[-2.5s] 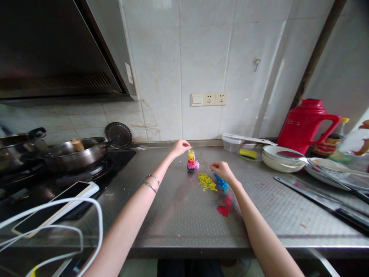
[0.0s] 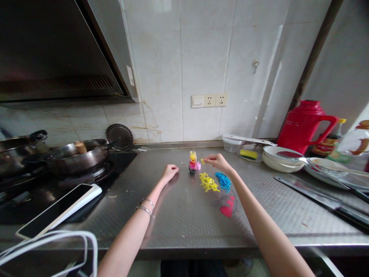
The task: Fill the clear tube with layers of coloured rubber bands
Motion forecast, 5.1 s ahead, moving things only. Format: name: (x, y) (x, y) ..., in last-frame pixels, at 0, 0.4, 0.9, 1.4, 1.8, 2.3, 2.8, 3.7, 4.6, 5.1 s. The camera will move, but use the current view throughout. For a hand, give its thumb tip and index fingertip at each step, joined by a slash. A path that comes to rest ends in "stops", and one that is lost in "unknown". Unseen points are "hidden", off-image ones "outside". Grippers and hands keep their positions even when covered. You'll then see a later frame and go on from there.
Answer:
small bunch of yellow rubber bands: (202, 161) (194, 148) (192, 152) hidden hidden hidden hidden hidden hidden hidden
small bunch of yellow rubber bands: hidden hidden hidden hidden hidden hidden hidden (201, 173) (193, 152) (194, 152)
left hand: (179, 169)/(179, 172) (178, 169)/(179, 172) (178, 169)/(179, 172) (178, 169)/(178, 173) (180, 170)/(181, 172) (206, 186)/(200, 183) (209, 191)/(205, 189) (199, 171)/(200, 174) (192, 151)/(193, 152) (187, 151)/(187, 153)
right hand: (204, 160)/(204, 163) (194, 147)/(195, 149) (194, 151)/(193, 152) (198, 149)/(198, 150) (208, 164)/(207, 165) (211, 165)/(210, 167) (211, 166)/(209, 168) (210, 167)/(209, 169) (210, 167)/(208, 169) (208, 172)/(206, 172)

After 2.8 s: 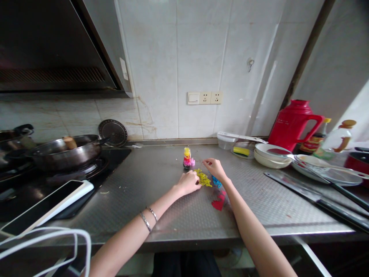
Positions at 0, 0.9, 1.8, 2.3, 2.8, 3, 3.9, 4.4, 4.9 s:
small bunch of yellow rubber bands: hidden (195, 169) (188, 149) (188, 149) (188, 149) (188, 149) (188, 149) (188, 149) hidden
small bunch of yellow rubber bands: hidden hidden hidden hidden hidden hidden (202, 169) (199, 157) (187, 146)
left hand: (202, 186)/(198, 185) (193, 167)/(193, 170) (186, 148)/(187, 149) (181, 147)/(181, 149) (175, 162)/(174, 166) (177, 164)/(177, 167) (179, 168)/(178, 171) stops
right hand: (204, 162)/(203, 164) (203, 163)/(202, 166) (203, 163)/(202, 166) (202, 168)/(200, 168) (205, 177)/(201, 174) (204, 177)/(201, 176) (204, 170)/(203, 171) (200, 157)/(200, 158) (190, 145)/(190, 145)

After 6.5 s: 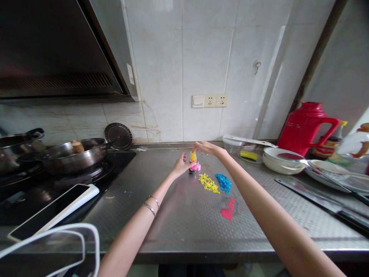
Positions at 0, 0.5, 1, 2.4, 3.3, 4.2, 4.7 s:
small bunch of yellow rubber bands: hidden hidden hidden hidden (217, 189) (194, 152) (194, 154)
left hand: (195, 164)/(187, 154) (198, 166)/(197, 164) (197, 166)/(196, 164) (217, 189)/(215, 184) (215, 189)/(216, 191) (193, 151)/(193, 153) (193, 154)/(194, 154)
right hand: (194, 144)/(193, 152) (187, 146)/(193, 156) (182, 148)/(190, 155) (214, 162)/(211, 166) stops

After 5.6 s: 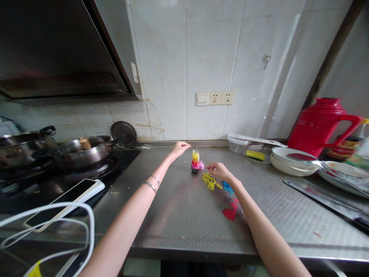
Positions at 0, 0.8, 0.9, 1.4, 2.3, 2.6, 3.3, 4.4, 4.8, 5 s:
small bunch of yellow rubber bands: hidden (204, 177) (204, 177) (206, 169) (196, 146) (196, 149) (195, 152) hidden hidden hidden
left hand: (190, 147)/(192, 148) (184, 164)/(185, 168) stops
right hand: (210, 171)/(205, 170) (207, 176)/(205, 179) (207, 176)/(205, 179) (207, 169)/(206, 171) (196, 146)/(196, 147) (197, 150)/(196, 150) (205, 151)/(201, 149) (210, 175)/(206, 173) (207, 181)/(203, 176) (207, 181)/(202, 179)

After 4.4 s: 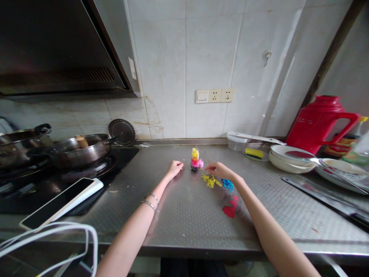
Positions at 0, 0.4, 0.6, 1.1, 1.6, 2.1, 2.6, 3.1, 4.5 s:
small bunch of yellow rubber bands: hidden hidden (203, 177) (202, 177) (203, 168) (198, 146) (195, 146) (195, 148) hidden
left hand: (182, 165)/(184, 168) (183, 165)/(184, 168) (183, 165)/(184, 169) (183, 165)/(185, 169) (182, 165)/(184, 169) (182, 164)/(184, 168) (182, 164)/(184, 168) (182, 164)/(184, 168) (212, 189)/(211, 183)
right hand: (210, 172)/(205, 171) (206, 179)/(203, 174) (206, 179)/(202, 176) (207, 177)/(200, 177) (206, 171)/(202, 170) (199, 146)/(198, 143) (196, 147)/(195, 144) (197, 145)/(195, 146) (215, 160)/(211, 159)

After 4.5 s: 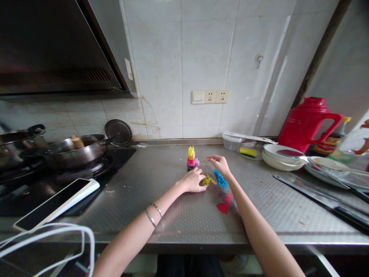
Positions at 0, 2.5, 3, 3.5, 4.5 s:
small bunch of yellow rubber bands: hidden (200, 173) (199, 170) (189, 152) (191, 148)
left hand: (207, 187)/(206, 181) (198, 174)/(198, 175) (198, 172)/(197, 172) (190, 153)/(189, 154) (190, 147)/(191, 148)

